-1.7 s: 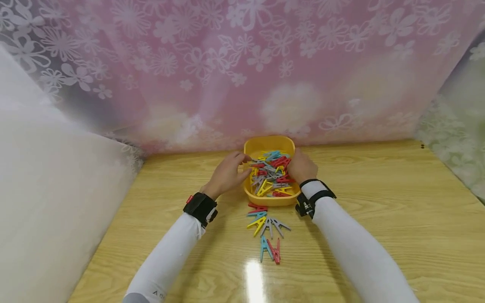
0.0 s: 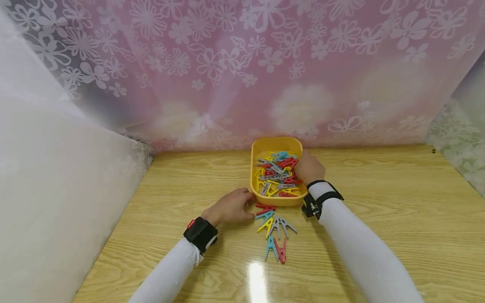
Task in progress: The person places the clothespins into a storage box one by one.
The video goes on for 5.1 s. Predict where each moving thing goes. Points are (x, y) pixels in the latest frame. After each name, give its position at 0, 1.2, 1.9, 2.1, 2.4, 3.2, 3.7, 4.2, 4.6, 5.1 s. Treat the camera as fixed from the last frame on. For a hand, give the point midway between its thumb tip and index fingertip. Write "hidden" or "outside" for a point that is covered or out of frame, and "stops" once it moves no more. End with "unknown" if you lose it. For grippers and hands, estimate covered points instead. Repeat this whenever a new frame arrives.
red clothespin: (266, 208) (267, 213) (254, 210) (252, 199) (262, 168) (265, 163) stops
blue clothespin: (266, 215) (266, 215) (266, 215) (266, 215) (266, 215) (266, 215) (266, 215) (264, 223) (257, 221) (248, 207)
left hand: (258, 210) (262, 214) (250, 211) (247, 200) (258, 172) (258, 165) (256, 224) (259, 227) (251, 222) (243, 209)

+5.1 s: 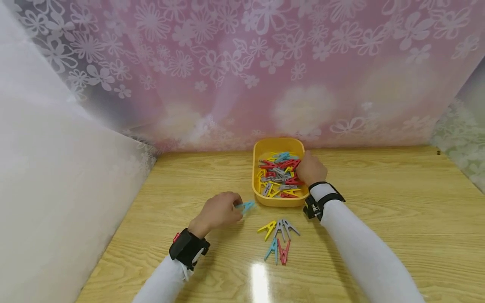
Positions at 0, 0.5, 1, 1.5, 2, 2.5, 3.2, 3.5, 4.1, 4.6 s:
blue clothespin: (247, 206) (254, 169) (271, 163) hidden hidden hidden hidden hidden hidden hidden
yellow clothespin: (269, 228) (269, 228) (269, 228) (269, 228) (269, 228) (269, 228) (264, 226) (258, 207) (275, 159) (279, 167)
left hand: (245, 210) (253, 177) (274, 163) (259, 186) (258, 213) (264, 234) (260, 230) (254, 212) (274, 165) (268, 166)

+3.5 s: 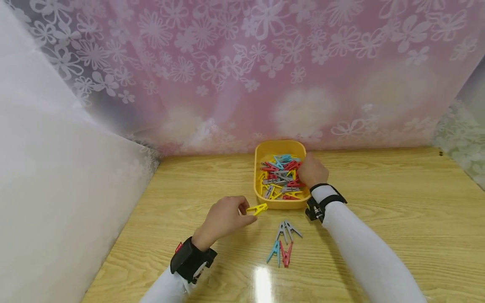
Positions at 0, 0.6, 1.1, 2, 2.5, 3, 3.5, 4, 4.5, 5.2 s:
yellow clothespin: (258, 209) (276, 161) (280, 169) stops
gray clothespin: (282, 231) (282, 231) (282, 231) (282, 231) (283, 229) (280, 230) (267, 195) (274, 157) (276, 160) hidden
left hand: (255, 215) (274, 167) (269, 168) (281, 238) (283, 242) (276, 238) (268, 202) (277, 162) (274, 166) (285, 228)

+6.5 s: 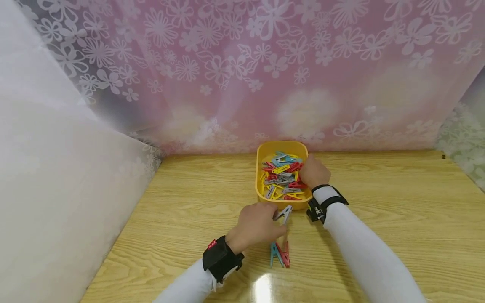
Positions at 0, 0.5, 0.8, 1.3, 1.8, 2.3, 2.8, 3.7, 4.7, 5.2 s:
gray clothespin: (286, 214) (280, 162) hidden hidden hidden hidden hidden hidden hidden hidden
blue clothespin: (275, 253) (275, 253) (275, 253) (275, 253) (275, 253) (276, 250) (270, 242) (272, 162) (276, 159) hidden
left hand: (282, 224) (281, 175) (278, 160) (267, 188) (267, 257) (277, 262) (266, 252) (272, 168) (277, 183) (281, 222)

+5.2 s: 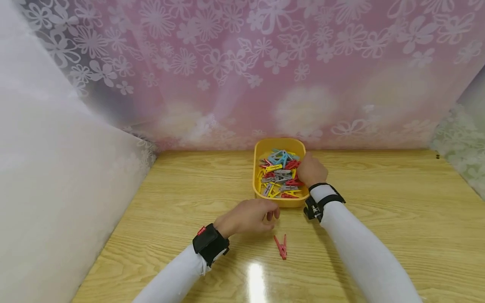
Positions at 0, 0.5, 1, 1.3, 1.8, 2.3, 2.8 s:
red clothespin: (282, 247) (282, 247) (283, 250) (284, 249) (285, 230) (275, 195) (269, 163)
left hand: (278, 221) (284, 236) (285, 242) (282, 243) (280, 231) (271, 200) (268, 169)

